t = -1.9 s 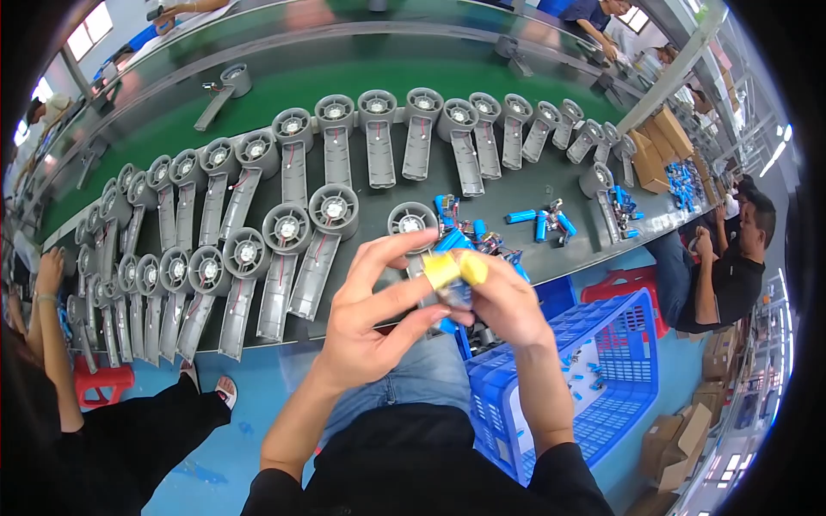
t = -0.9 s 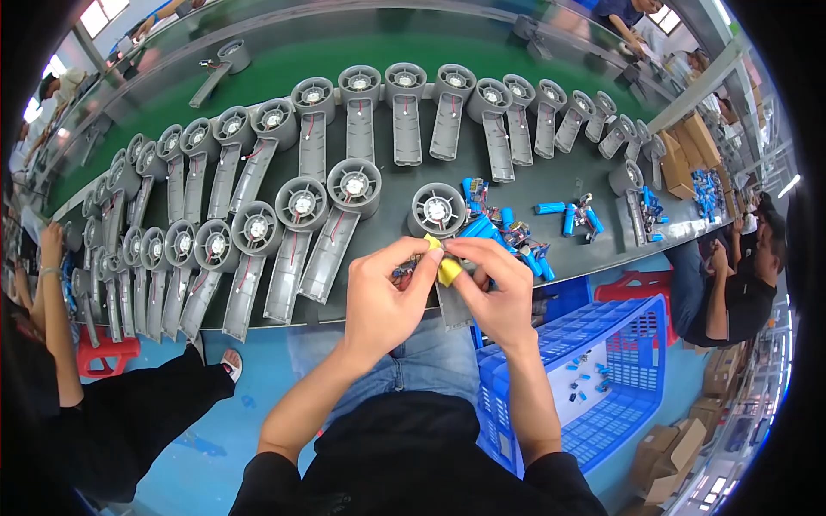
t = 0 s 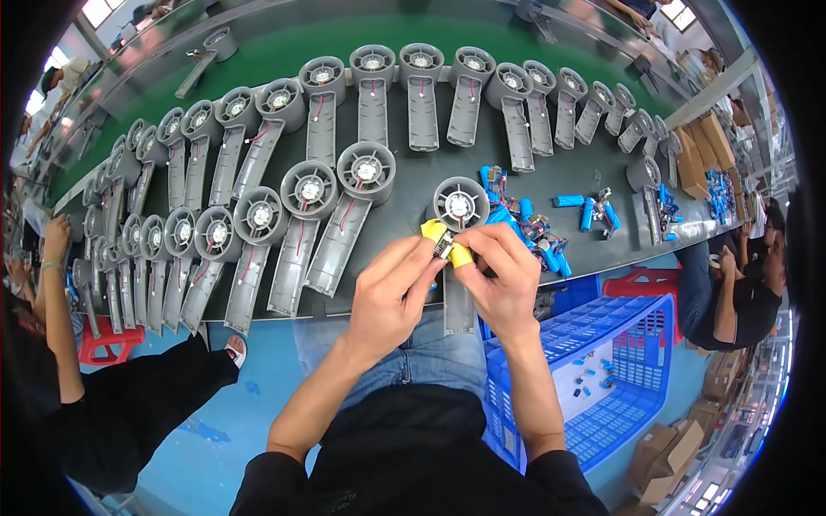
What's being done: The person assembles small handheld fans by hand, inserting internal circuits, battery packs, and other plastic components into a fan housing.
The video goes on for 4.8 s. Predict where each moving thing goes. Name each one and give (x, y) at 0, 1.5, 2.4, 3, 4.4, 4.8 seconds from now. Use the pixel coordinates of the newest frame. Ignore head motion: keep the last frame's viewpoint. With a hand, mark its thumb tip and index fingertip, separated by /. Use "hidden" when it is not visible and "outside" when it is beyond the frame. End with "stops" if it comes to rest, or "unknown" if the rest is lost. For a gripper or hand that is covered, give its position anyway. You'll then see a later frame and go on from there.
gray fan housing: (460, 232) (460, 232) (460, 232) (360, 2) (307, 5) (307, 5)
blue battery with circuit board: (441, 249) (434, 273) (426, 274) outside (265, 40) (265, 40)
gray fan housing: (533, 15) (533, 15) (533, 15) (533, 15) (450, 242) (457, 246)
left hand: (435, 262)/(433, 238) (439, 268)/(444, 246) (432, 259)/(438, 240) (323, 3)/(316, 5) (453, 235)/(397, 167) (462, 239)/(428, 175)
right hand: (460, 256)/(462, 238) (465, 259)/(465, 244) (490, 281)/(493, 262) (384, 23)/(386, 33) (529, 286)/(514, 280) (588, 232)/(597, 225)

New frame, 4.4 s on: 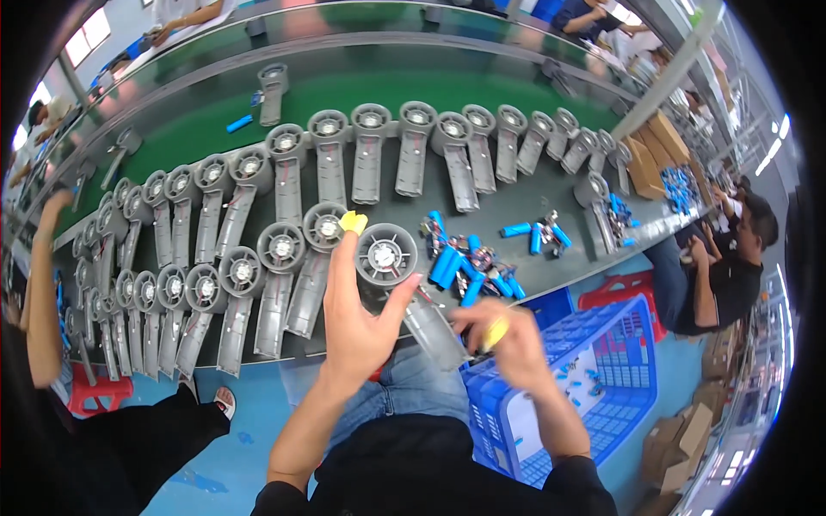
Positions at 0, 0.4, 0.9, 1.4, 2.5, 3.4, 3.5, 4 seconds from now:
blue battery with circuit board: (536, 239) (542, 246) (588, 215) (569, 232) (373, 342) (383, 298) (378, 304) (377, 311)
left hand: (407, 278)/(353, 226) (419, 280)/(383, 228) (420, 280)/(383, 229) (425, 294)/(414, 262) (375, 305)/(385, 290) (386, 302)/(386, 283) (381, 313)/(380, 283) (386, 319)/(376, 296)
right hand: (483, 313)/(469, 310) (541, 256)/(549, 249) (601, 216)/(588, 230) (592, 224)/(559, 233) (447, 315)/(439, 297) (409, 304)/(404, 291) (408, 302)/(406, 290) (407, 309)/(410, 295)

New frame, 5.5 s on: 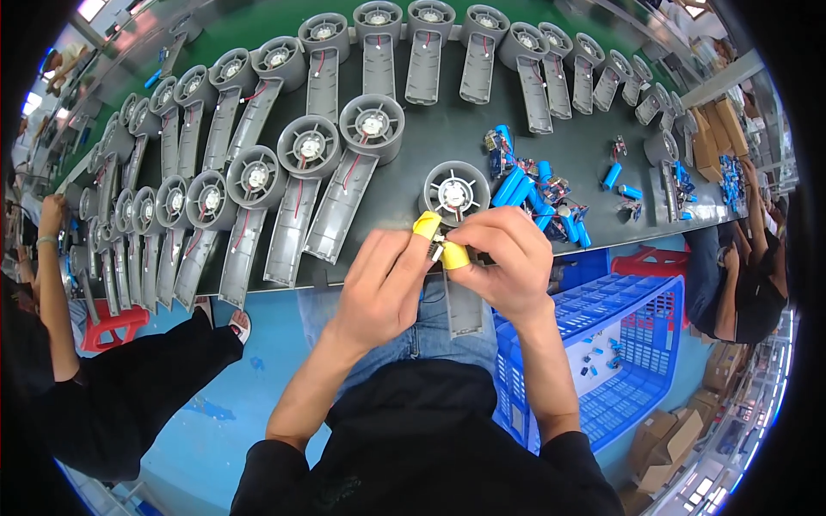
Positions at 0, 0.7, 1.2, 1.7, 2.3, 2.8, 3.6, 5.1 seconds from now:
gray fan housing: (457, 219) (457, 219) (457, 219) (457, 219) (474, 196) outside outside outside
blue battery with circuit board: (436, 249) (418, 269) (415, 274) (415, 273) (424, 262) outside outside outside
gray fan housing: outside outside outside outside outside outside outside (465, 197)
left hand: (424, 260)/(428, 231) (430, 246)/(433, 215) (427, 244)/(437, 215) (428, 246)/(437, 215) (432, 219)/(444, 190) outside (237, 82)/(247, 45) (515, 264)/(520, 196)
right hand: (454, 250)/(458, 234) (461, 231)/(462, 217) (462, 233)/(460, 219) (464, 230)/(459, 215) (487, 264)/(485, 235) outside outside (569, 235)/(555, 219)

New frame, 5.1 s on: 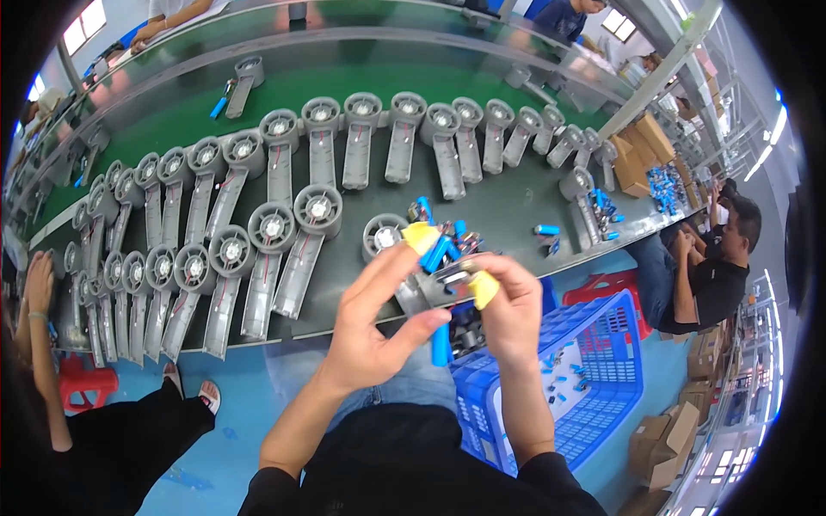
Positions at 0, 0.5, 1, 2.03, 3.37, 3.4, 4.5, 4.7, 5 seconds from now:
blue battery with circuit board: (444, 329) (389, 284) (354, 289) (365, 307) (358, 316) (358, 317) (363, 321) (358, 313) (354, 301)
left hand: (429, 301)/(426, 251) (383, 296)/(381, 280) (380, 274)/(380, 274) (370, 298)/(372, 281) (369, 304)/(374, 280) (369, 305)/(374, 280) (373, 311)/(384, 284) (375, 303)/(378, 278) (367, 287)/(375, 266)
right hand: (476, 274)/(462, 264) (422, 296)/(413, 279) (402, 284)/(396, 270) (404, 288)/(396, 274) (400, 284)/(397, 273) (400, 284)/(397, 273) (407, 289)/(403, 275) (427, 290)/(425, 268) (441, 301)/(434, 292)

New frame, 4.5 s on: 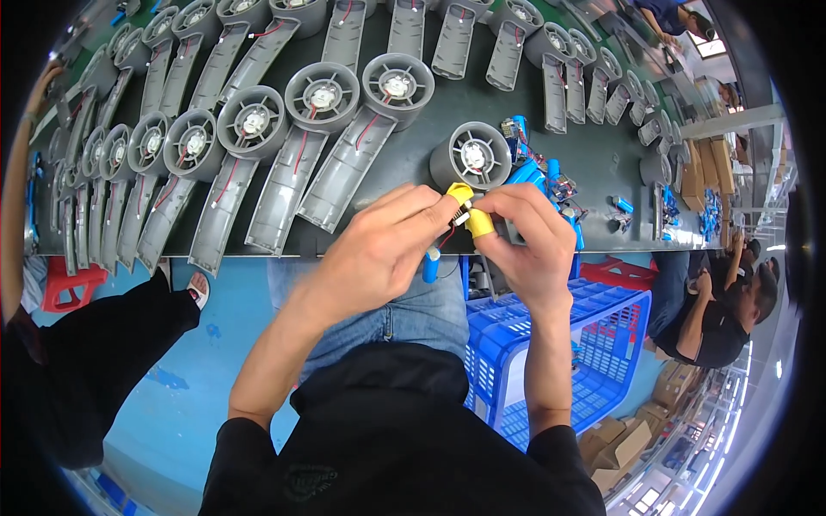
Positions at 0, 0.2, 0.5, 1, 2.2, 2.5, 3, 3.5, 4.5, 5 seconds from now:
gray fan housing: (474, 181) (474, 181) (488, 193) outside outside stops
blue battery with circuit board: (436, 255) (437, 244) (455, 232) outside outside stops
gray fan housing: (660, 42) (660, 42) (660, 42) (660, 42) (502, 147) (476, 190) (477, 179) stops
blue battery with circuit board: (622, 209) (622, 209) (622, 209) (622, 209) (622, 209) (622, 209) (621, 243) (519, 271) (450, 181) (459, 189)
left hand: (432, 238)/(458, 207) (437, 229)/(452, 198) (445, 208)/(458, 183) outside (523, 167)/(465, 72) (470, 189)/(447, 117) (487, 202)/(490, 150) (508, 260)/(547, 213) (445, 201)/(477, 179) (449, 199)/(458, 173)
right hand: (479, 221)/(483, 204) (502, 229)/(510, 202) (517, 248)/(508, 233) outside (555, 207)/(552, 192) (625, 230)/(632, 219) (646, 239)/(640, 216) (539, 235)/(505, 201) (490, 199)/(507, 153) (469, 204)/(480, 184)

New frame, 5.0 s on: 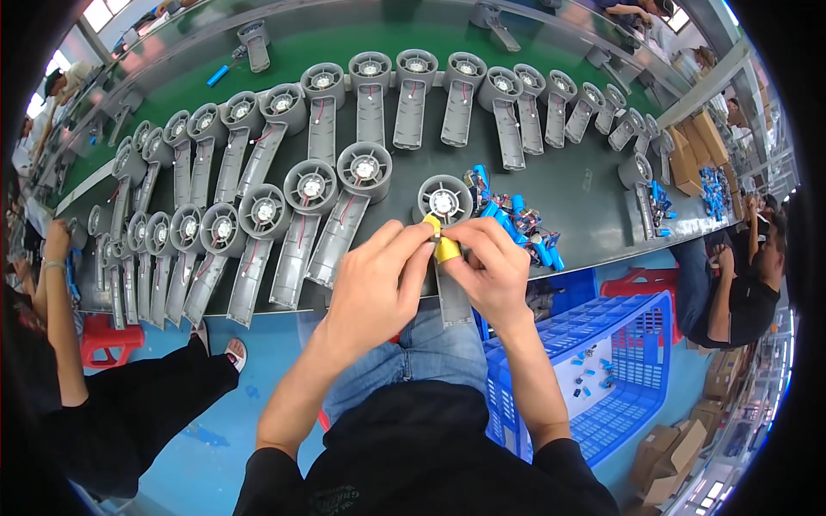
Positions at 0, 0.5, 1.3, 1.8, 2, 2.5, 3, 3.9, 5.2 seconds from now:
gray fan housing: (448, 232) (448, 232) (448, 232) (448, 232) (448, 232) (448, 232) (448, 232) (448, 232) (331, 24)
blue battery with circuit board: (432, 241) (406, 272) (432, 248) (422, 288) (421, 289) (422, 291) (421, 288) (422, 289) (298, 55)
left hand: (423, 252)/(428, 228) (421, 259)/(416, 240) (424, 263)/(422, 243) (421, 264)/(425, 247) (422, 265)/(426, 247) (423, 265)/(427, 246) (423, 260)/(427, 238) (422, 267)/(430, 247) (268, 45)/(264, 42)
right hand: (446, 252)/(449, 233) (446, 252)/(448, 236) (451, 251)/(451, 236) (449, 254)/(453, 241) (451, 251)/(453, 239) (454, 254)/(452, 241) (451, 250)/(454, 238) (458, 251)/(457, 237) (355, 15)/(383, 12)

